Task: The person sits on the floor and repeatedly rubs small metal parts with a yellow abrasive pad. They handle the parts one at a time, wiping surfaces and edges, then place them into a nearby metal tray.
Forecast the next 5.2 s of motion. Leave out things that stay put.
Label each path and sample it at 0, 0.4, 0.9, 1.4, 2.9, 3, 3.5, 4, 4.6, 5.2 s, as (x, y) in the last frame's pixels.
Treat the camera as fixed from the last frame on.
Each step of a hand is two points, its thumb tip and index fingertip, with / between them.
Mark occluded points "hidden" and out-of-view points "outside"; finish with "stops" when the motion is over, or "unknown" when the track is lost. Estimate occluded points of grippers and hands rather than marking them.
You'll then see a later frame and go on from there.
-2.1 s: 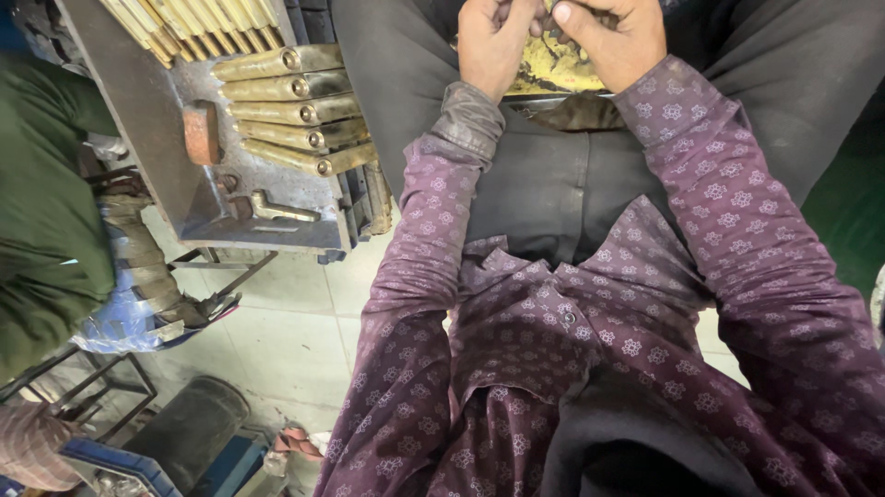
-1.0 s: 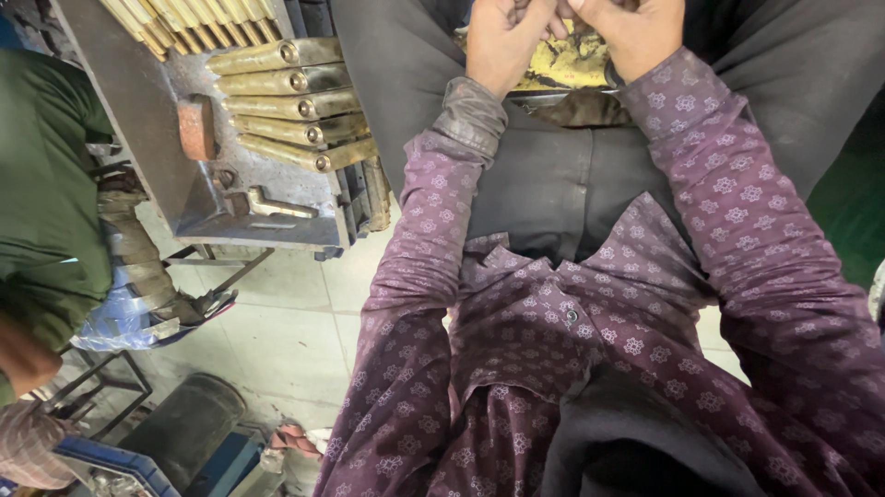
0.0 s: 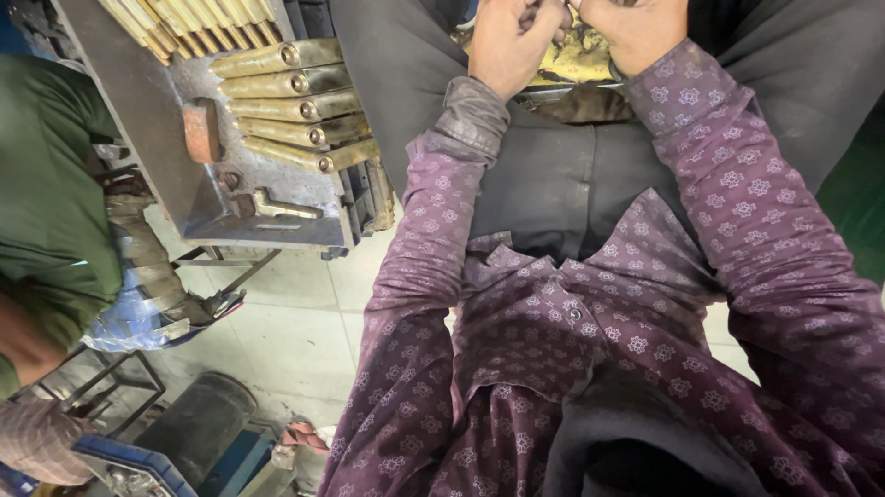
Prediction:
left hand: outside/(564, 13) outside/(564, 10) outside/(565, 13) (553, 0)/(562, 12) outside/(562, 10) outside/(561, 10) outside/(561, 11) outside/(564, 12) outside/(563, 9) (555, 2)/(545, 12)
right hand: outside/(579, 3) (579, 2)/(575, 8) (579, 1)/(577, 2) outside/(575, 0) (578, 3)/(574, 1) outside/(574, 1) outside/(573, 5) outside/(603, 20) outside/(580, 5) (579, 8)/(577, 13)

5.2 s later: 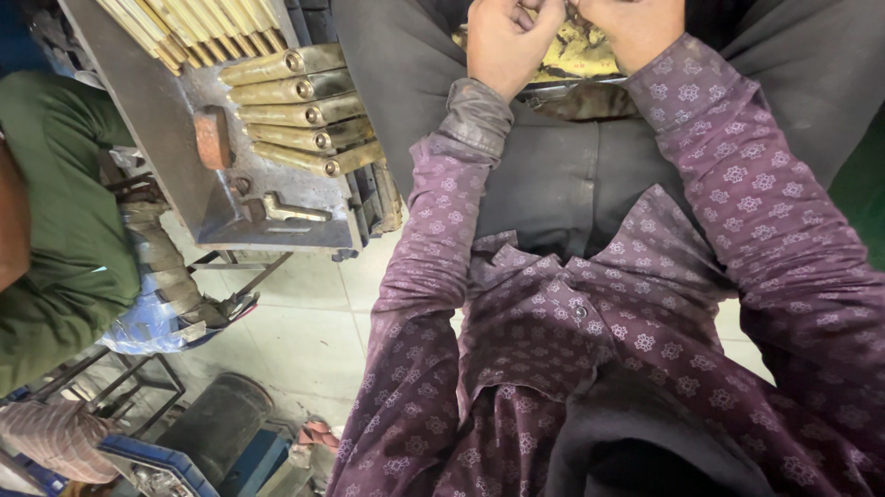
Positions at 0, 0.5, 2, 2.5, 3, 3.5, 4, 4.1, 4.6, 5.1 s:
small brass metal part: (568, 6) (567, 10) (547, 8) (560, 7) (570, 9) (560, 7) (556, 9) (557, 8) (544, 12) (538, 11)
left hand: outside/(547, 9) (562, 9)/(546, 9) outside/(530, 20) outside/(556, 13) (558, 3)/(538, 13) (555, 8)/(538, 4) (552, 23)/(540, 5) (552, 23)/(541, 5) (554, 14)/(538, 20) (556, 9)/(543, 13)
right hand: (583, 4)/(580, 8) (577, 2)/(578, 9) outside/(572, 3) outside/(577, 3) outside/(577, 6) unknown

